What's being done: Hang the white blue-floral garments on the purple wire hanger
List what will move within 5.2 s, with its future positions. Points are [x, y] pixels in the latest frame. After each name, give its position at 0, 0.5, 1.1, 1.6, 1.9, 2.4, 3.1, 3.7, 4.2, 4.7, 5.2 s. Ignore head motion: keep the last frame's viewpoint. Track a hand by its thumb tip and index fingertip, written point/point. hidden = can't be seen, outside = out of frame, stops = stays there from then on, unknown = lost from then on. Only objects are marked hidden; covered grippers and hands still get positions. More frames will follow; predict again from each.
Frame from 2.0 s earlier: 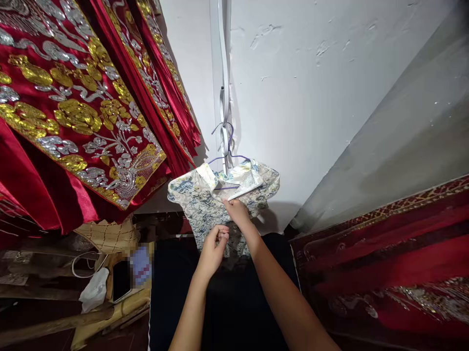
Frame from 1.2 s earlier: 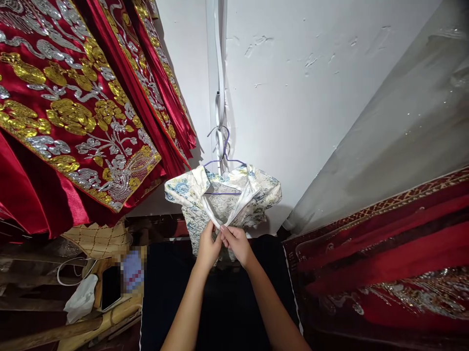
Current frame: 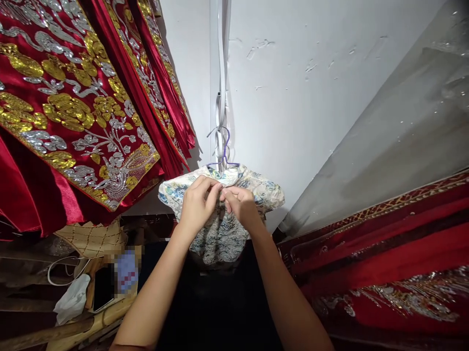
white blue-floral garment: [221, 213] [216, 215] [229, 224] [222, 252] [234, 243] [212, 236] [223, 236] [217, 233] [229, 222] [237, 215] [233, 216]
purple wire hanger: [224, 163] [224, 163] [224, 163] [224, 163] [224, 163] [224, 163] [224, 163] [224, 163] [234, 173] [223, 165] [226, 167]
left hand: [220, 185]/[222, 189] [154, 206]/[161, 211] [205, 226]/[208, 233] [219, 218]/[221, 221] [222, 240]/[224, 242] [184, 233]/[183, 240] [182, 207]/[182, 211] [174, 195]/[178, 194] [191, 181]/[197, 179] [184, 175]/[186, 178] [175, 184]/[176, 186]
right hand: [222, 192]/[220, 202] [217, 224]/[216, 235] [235, 227]/[236, 237] [216, 239]/[215, 237] [238, 211]/[238, 209] [228, 195]/[224, 194] [244, 212]/[244, 217] [240, 214]/[243, 218] [270, 200]/[284, 176] [271, 180]/[265, 190] [293, 189]/[270, 199]

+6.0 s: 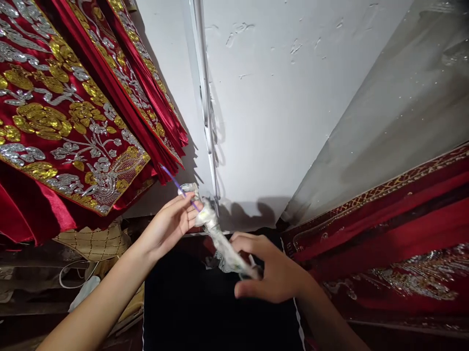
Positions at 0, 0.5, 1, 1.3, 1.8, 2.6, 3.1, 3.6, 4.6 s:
white blue-floral garment: [221, 244] [181, 239] [216, 214] [218, 208] [216, 212] [214, 208] [207, 210] [214, 207] [209, 213]
purple wire hanger: [191, 198] [163, 207] [198, 162] [184, 162] [207, 162] stops
left hand: [193, 195]/[200, 199] [150, 218]/[155, 217] [175, 196]/[177, 183] [193, 207]/[199, 198] [203, 205]/[199, 210] [200, 215]/[202, 225] [198, 219]/[204, 226] [215, 228]/[217, 221] [208, 182]/[210, 177]
right hand: [238, 290]/[233, 266] [226, 200]/[221, 188] [263, 163]/[259, 168] [250, 159]/[249, 171] [277, 181]/[270, 187] [247, 204]/[241, 215] [211, 222]/[212, 239] [216, 228]/[217, 237] [214, 181]/[212, 189]

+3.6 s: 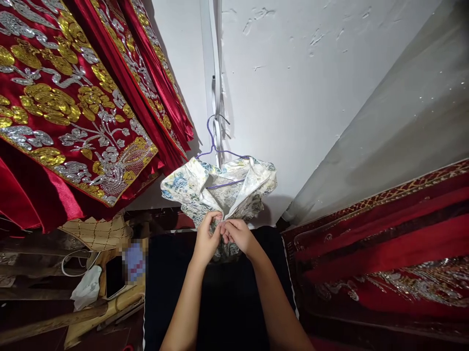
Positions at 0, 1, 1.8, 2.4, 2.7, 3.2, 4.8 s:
white blue-floral garment: [220, 203] [218, 209] [224, 199] [231, 219] [222, 242] [214, 228] [228, 208]
left hand: [221, 224]/[223, 217] [218, 178]/[220, 173] [170, 205]/[171, 210] [214, 212]/[217, 214] [218, 214]/[227, 215] [195, 226]/[197, 228] [167, 170]/[167, 166]
right hand: [221, 225]/[222, 233] [224, 176]/[221, 184] [225, 221]/[225, 230] [232, 208]/[225, 218] [217, 240]/[215, 231] [232, 186]/[226, 188] [271, 182]/[273, 187]

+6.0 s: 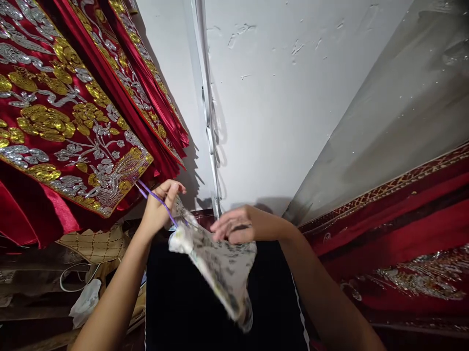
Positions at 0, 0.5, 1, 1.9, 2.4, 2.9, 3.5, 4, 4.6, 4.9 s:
white blue-floral garment: [220, 265] [171, 287] [213, 213] [205, 212] [208, 214] [218, 207] [212, 209] [212, 204] [214, 206] [217, 213]
purple wire hanger: [170, 216] [170, 246] [229, 162] [212, 160] stops
left hand: [178, 184]/[184, 191] [221, 204]/[230, 222] [160, 192]/[177, 198] [199, 232]/[198, 223] [194, 232]/[193, 224] [215, 240]/[214, 235] [220, 234]/[216, 240] [226, 242]/[221, 248] [219, 234]/[222, 232] [209, 190]/[211, 180]
right hand: [232, 237]/[214, 223] [208, 222]/[207, 195] [260, 196]/[264, 169] [214, 224]/[215, 239] [219, 231]/[223, 242] [210, 236]/[212, 249] [229, 168]/[232, 184] [218, 194]/[219, 190] [219, 186]/[222, 187] [215, 189]/[220, 195]

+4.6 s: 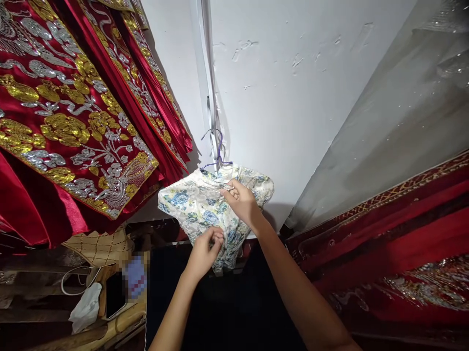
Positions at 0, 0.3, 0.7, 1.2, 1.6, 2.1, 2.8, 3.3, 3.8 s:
white blue-floral garment: [218, 211] [220, 217] [221, 215] [219, 210] [223, 210] [234, 224] [228, 239] [217, 243] [217, 232]
left hand: [222, 238]/[225, 236] [213, 194]/[215, 184] [216, 193]/[220, 194] [189, 182]/[192, 183] [176, 222]/[176, 222] [209, 222]/[213, 223] [224, 244]/[228, 235] [204, 244]/[200, 256] [179, 216]/[183, 221]
right hand: [223, 190]/[225, 192] [219, 194]/[224, 199] [221, 189]/[223, 198] [219, 200]/[222, 213] [218, 224]/[222, 238] [253, 222]/[251, 226] [232, 219]/[231, 218] [231, 201]/[231, 203] [249, 205]/[256, 210]

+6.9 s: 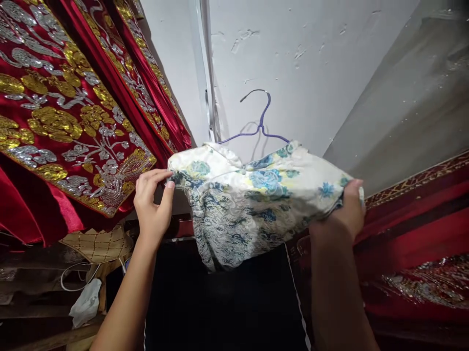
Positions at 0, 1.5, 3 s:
white blue-floral garment: [245, 200] [217, 210] [218, 202]
purple wire hanger: [260, 135] [195, 151] [212, 157]
left hand: [174, 183]/[174, 175] [194, 220]/[196, 199] [223, 235]/[220, 218]
right hand: [354, 178]/[344, 176] [271, 155]/[266, 168] [221, 239]/[219, 238]

